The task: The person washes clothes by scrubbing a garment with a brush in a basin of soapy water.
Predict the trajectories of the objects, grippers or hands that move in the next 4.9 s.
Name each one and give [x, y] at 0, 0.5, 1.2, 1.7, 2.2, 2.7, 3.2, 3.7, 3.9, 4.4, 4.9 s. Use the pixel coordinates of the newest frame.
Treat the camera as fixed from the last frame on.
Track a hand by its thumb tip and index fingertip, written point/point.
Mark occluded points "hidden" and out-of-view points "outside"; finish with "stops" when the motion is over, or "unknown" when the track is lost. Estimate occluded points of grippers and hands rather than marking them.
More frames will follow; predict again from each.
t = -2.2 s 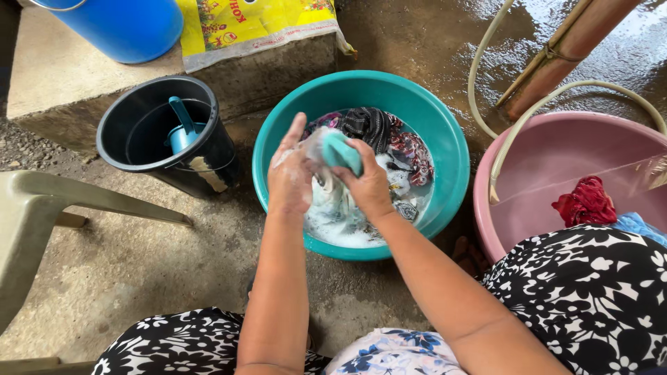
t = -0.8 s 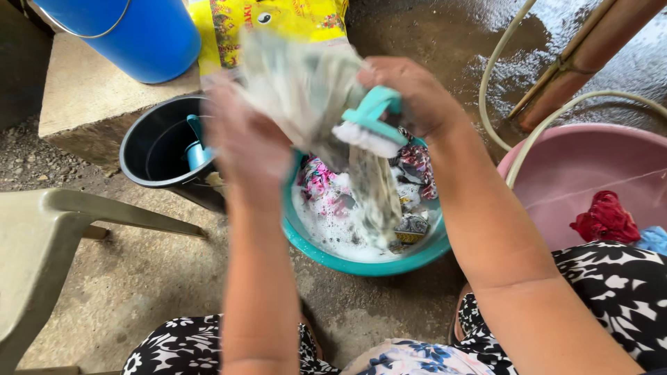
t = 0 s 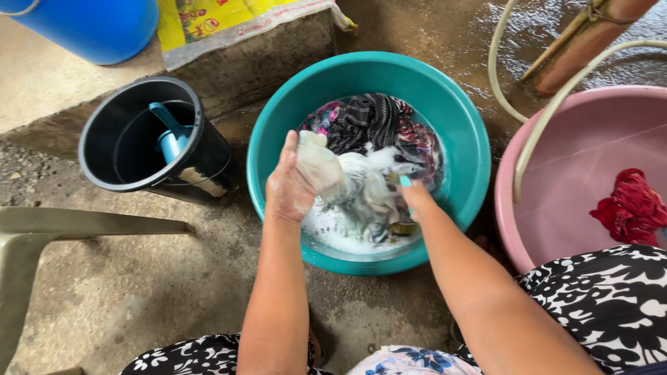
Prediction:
teal scrub brush: [406, 187] [321, 165] [325, 192] [319, 183] [366, 156] [388, 117] [333, 157] [340, 186] [305, 184] [363, 181] [361, 170]
pale green-white patterned garment: [339, 179] [326, 201] [316, 215] [330, 236] [332, 200] [354, 215] [345, 226] [313, 226] [318, 258] [313, 232] [326, 210]
left hand: [291, 152]/[295, 131] [255, 150]/[296, 122] [243, 168]/[293, 135] [251, 166]/[302, 135] [261, 183]/[298, 140] [341, 220]/[335, 162] [316, 170]/[322, 145] [281, 177]/[275, 139] [272, 175]/[267, 142] [271, 183]/[263, 142] [306, 212]/[305, 133]
right hand: [393, 180]/[389, 181] [315, 190]/[333, 152] [317, 212]/[335, 175] [311, 210]/[333, 168] [350, 181]/[345, 161] [372, 157]/[371, 160] [324, 194]/[358, 129] [324, 213]/[343, 170] [299, 213]/[324, 164] [351, 201]/[348, 188] [342, 219]/[345, 183]

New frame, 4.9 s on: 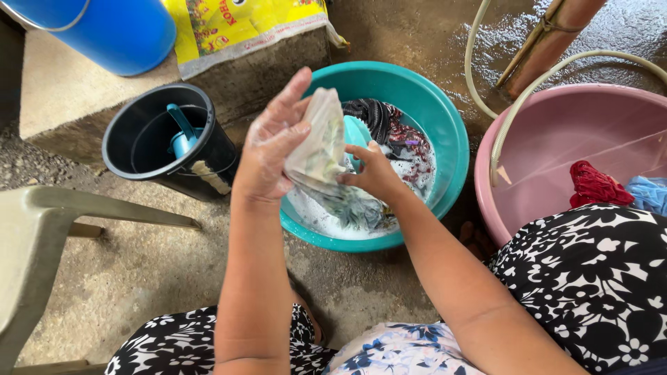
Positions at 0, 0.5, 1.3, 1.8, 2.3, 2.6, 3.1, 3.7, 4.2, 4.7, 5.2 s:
teal scrub brush: [355, 138] [411, 94] [356, 132] [348, 133] [314, 163] [330, 167] [323, 158] [322, 148] [306, 132] [353, 190] [371, 185]
pale green-white patterned garment: [325, 158] [323, 158] [349, 199] [321, 170] [290, 150] [289, 159] [294, 159] [289, 156] [299, 174] [303, 157] [310, 176]
left hand: [308, 129]/[307, 74] [243, 123]/[234, 78] [334, 160]/[307, 141] [271, 144]/[265, 124] [268, 133]/[278, 104] [256, 142]/[273, 113] [279, 139]/[300, 111] [274, 154]/[299, 111] [281, 147]/[301, 117] [244, 147]/[270, 102] [249, 136]/[276, 126]
right hand: [340, 182]/[342, 150] [399, 118]/[406, 112] [340, 161]/[350, 153] [347, 153]/[346, 125] [304, 188]/[317, 147] [320, 185]/[329, 150] [313, 175]/[326, 140] [307, 169]/[321, 136] [303, 160]/[315, 127] [363, 168]/[357, 165] [377, 161]/[369, 166]

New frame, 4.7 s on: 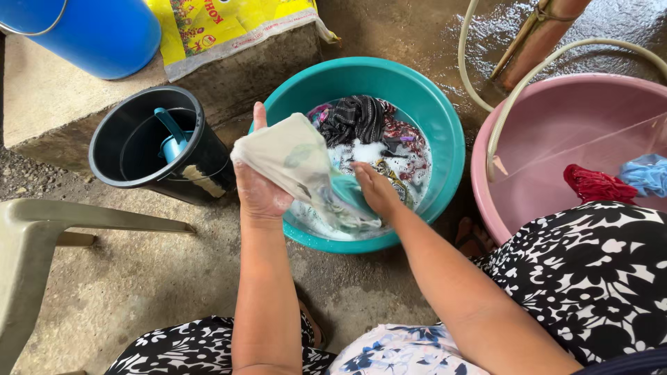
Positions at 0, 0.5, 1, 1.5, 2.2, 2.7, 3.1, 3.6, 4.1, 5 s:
teal scrub brush: [351, 192] [369, 186] [387, 170] [370, 157] [416, 184] [314, 164] [324, 193] [263, 184] [325, 187] [276, 173]
pale green-white patterned garment: [297, 165] [306, 180] [348, 189] [340, 187] [330, 220] [297, 191] [280, 187] [314, 184] [292, 197] [317, 199]
left hand: [234, 160]/[261, 108] [242, 143]/[270, 130] [306, 174]/[297, 156] [303, 157]/[308, 135] [258, 200]/[266, 178] [258, 183]/[259, 162] [240, 175]/[242, 156] [232, 176]/[235, 157] [251, 187]/[257, 169] [253, 186]/[257, 171]
right hand: [360, 170]/[354, 166] [375, 162]/[367, 167] [394, 142]/[389, 147] [368, 150]/[383, 144] [404, 192]/[418, 169] [308, 178]/[321, 156] [325, 207]/[329, 182] [262, 201]/[265, 174] [317, 198]/[329, 179] [276, 185]/[281, 165]

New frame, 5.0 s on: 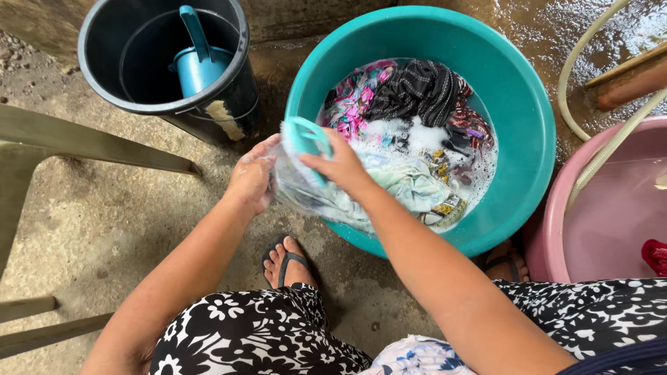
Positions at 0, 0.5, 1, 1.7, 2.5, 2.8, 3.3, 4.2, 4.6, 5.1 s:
teal scrub brush: [305, 146] [348, 189] [350, 203] [359, 203] [455, 90] outside [517, 94] [433, 137] [441, 126] [432, 176]
pale green-white patterned garment: [349, 190] [337, 190] [327, 182] [327, 188] [401, 194] [479, 182] [444, 196] [437, 188] [409, 204] [407, 164]
left hand: [274, 157]/[282, 138] [286, 162]/[295, 144] [263, 157]/[274, 138] [271, 156]/[284, 141] [378, 168]/[401, 106] [455, 137]/[467, 74] [451, 126]/[457, 51] [441, 117]/[446, 54] [425, 100]/[427, 58] [444, 121]/[435, 27]
right hand: [304, 162]/[312, 136] [345, 196]/[352, 180] [343, 203]/[344, 191] [352, 206]/[361, 195] [505, 37]/[471, 71] outside [569, 77]/[534, 69] [434, 137]/[448, 132] [456, 139]/[466, 135] [459, 135]/[428, 128]

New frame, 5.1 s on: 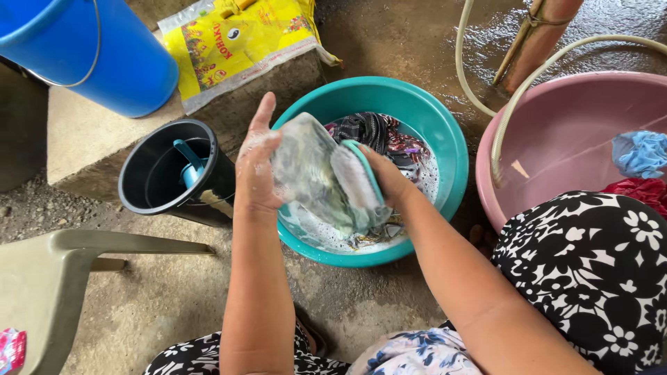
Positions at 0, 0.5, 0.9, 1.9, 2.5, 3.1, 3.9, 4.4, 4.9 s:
teal scrub brush: [359, 181] [377, 145] [374, 144] [312, 178] [362, 192] [396, 170] [316, 172] [311, 153] [358, 137]
pale green-white patterned garment: [313, 175] [347, 194] [344, 190] [305, 166] [300, 169] [315, 160] [314, 199] [320, 205] [328, 175]
left hand: [278, 138]/[271, 94] [333, 204]/[330, 156] [311, 167]/[313, 138] [273, 135]/[273, 108] [265, 149]/[238, 98] [253, 157]/[232, 102] [280, 145]/[277, 117] [290, 144]/[295, 112] [290, 157]/[274, 112]
right hand: [359, 145]/[344, 149] [390, 107]/[368, 121] [382, 115]/[377, 120] [307, 186]/[319, 174] [352, 159]/[335, 146] [400, 138]/[394, 147] [310, 191]/[324, 158] [307, 174]/[319, 138] [349, 139]/[367, 126]

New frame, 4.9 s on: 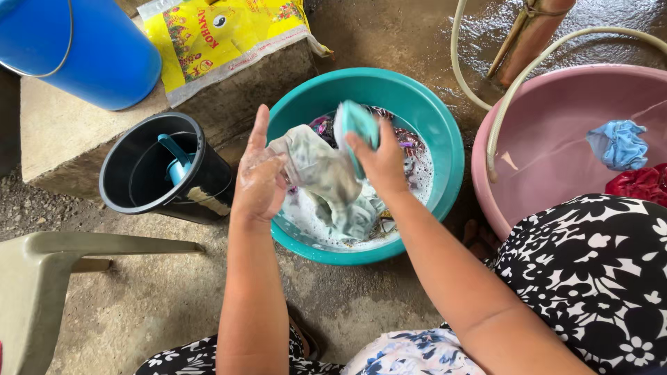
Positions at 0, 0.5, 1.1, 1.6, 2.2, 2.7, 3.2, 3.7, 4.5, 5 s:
teal scrub brush: [356, 134] [346, 171] [330, 164] [323, 73] [396, 53] [392, 82] [302, 134] [340, 123] [356, 211] [375, 171]
pale green-white patterned garment: [325, 175] [309, 179] [335, 207] [347, 176] [344, 152] [356, 178] [337, 200] [331, 185] [300, 161] [344, 184]
left hand: [285, 157]/[267, 108] [265, 151]/[239, 112] [307, 175]/[272, 114] [336, 157]/[283, 106] [310, 141]/[278, 93] [339, 176]/[323, 136] [307, 150]/[299, 122] [292, 151]/[289, 117] [261, 143]/[246, 93] [319, 171]/[285, 135]
right hand: [347, 137]/[365, 122] [345, 169]/[357, 157] [326, 127]/[325, 146] [360, 8]/[331, 46] outside [427, 44]/[398, 54] [310, 155]/[320, 131] [333, 142]/[358, 115] [343, 187]/[336, 170] [372, 142]/[365, 152]

